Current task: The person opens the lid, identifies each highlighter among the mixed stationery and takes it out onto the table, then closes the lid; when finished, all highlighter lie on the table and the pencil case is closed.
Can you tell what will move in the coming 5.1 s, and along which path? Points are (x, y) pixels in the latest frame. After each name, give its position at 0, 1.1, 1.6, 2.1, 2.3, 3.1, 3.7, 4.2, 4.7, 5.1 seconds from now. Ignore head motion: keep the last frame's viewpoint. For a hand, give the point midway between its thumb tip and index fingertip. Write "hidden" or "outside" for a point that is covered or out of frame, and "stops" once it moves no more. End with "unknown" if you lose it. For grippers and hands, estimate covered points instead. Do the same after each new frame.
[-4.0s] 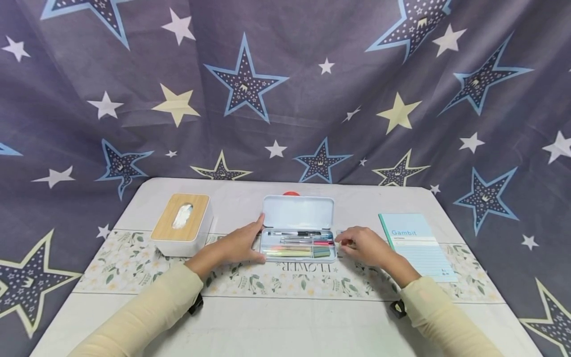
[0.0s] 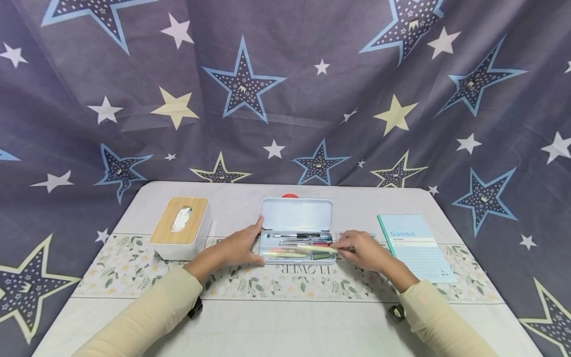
yellow highlighter: (318, 248) (354, 250) (360, 253) stops
right hand: (328, 248) (361, 251) (367, 254) (368, 255) (368, 254) (352, 251) (331, 247) (313, 248) (300, 253) (296, 254)

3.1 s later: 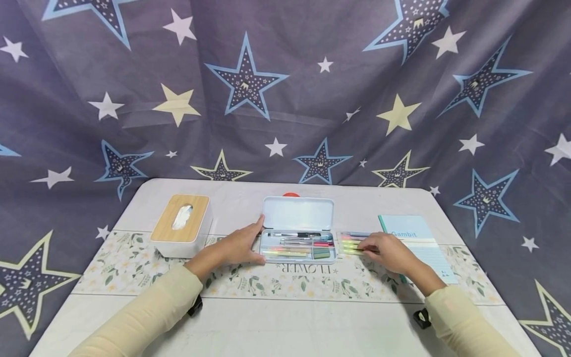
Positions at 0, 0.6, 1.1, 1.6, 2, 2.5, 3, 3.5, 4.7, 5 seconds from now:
right hand: (353, 251) (332, 246) (314, 247) (301, 252) (297, 253) stops

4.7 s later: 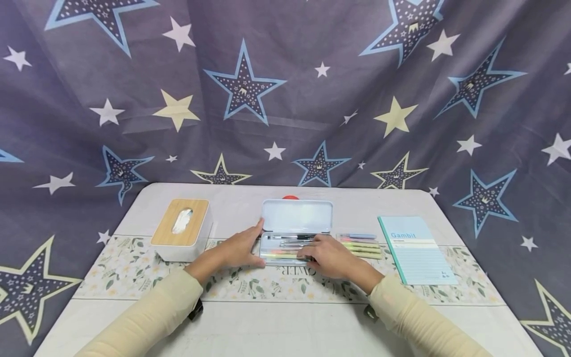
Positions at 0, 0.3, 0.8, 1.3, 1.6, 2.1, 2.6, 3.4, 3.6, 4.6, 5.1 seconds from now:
light blue highlighter: (287, 262) (287, 262) (287, 262) (287, 262) (287, 262) (288, 262) (287, 259) (299, 258) (304, 258) (344, 251) (361, 253)
right hand: (295, 259) (295, 258) (298, 259) (297, 260) (296, 259) (294, 260) (293, 259) (308, 254) (312, 253) (352, 250) (368, 254)

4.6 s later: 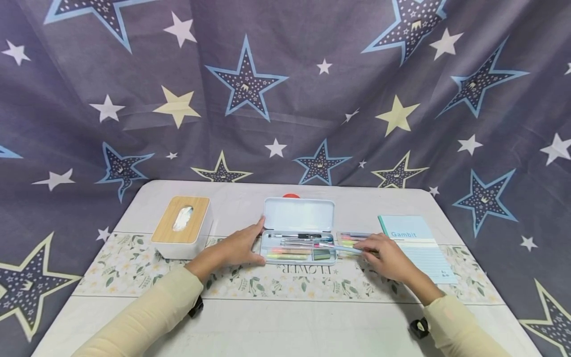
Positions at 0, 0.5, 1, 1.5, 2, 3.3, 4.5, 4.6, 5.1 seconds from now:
light blue highlighter: (344, 249) (361, 251) (365, 256) (365, 258) (364, 257) hidden (374, 258) stops
right hand: (352, 248) (368, 252) (374, 257) (374, 258) (375, 258) (323, 245) (294, 254) (294, 255) (296, 258)

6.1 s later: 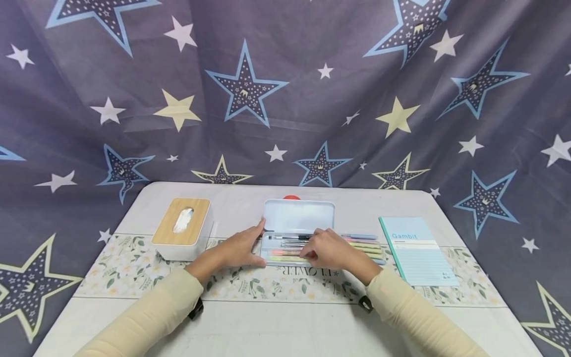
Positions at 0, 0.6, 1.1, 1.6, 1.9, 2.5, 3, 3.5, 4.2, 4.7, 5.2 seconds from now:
yellow highlighter: (290, 259) (296, 259) (313, 255) (340, 252) (354, 256) (365, 259) (364, 263) (363, 265) (374, 269) stops
right hand: (300, 258) (305, 256) (324, 256) (349, 255) (362, 258) (374, 263) (374, 265) (374, 264) (352, 254) (327, 250) (306, 251)

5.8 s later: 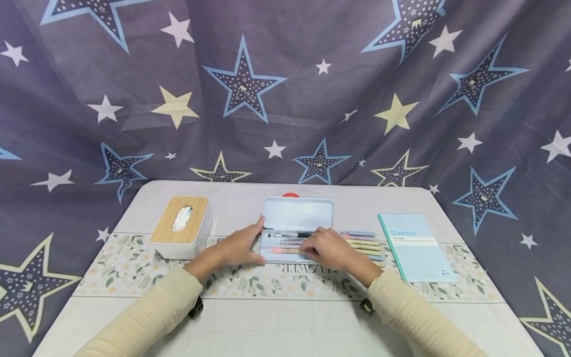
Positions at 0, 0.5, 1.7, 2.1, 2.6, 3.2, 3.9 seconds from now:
peach-pink highlighter: (288, 251) (288, 252) (288, 253) (289, 253) (301, 251) (324, 246) (354, 257)
right hand: (296, 251) (297, 252) (294, 253) (297, 252) (308, 252) (333, 248) (358, 259)

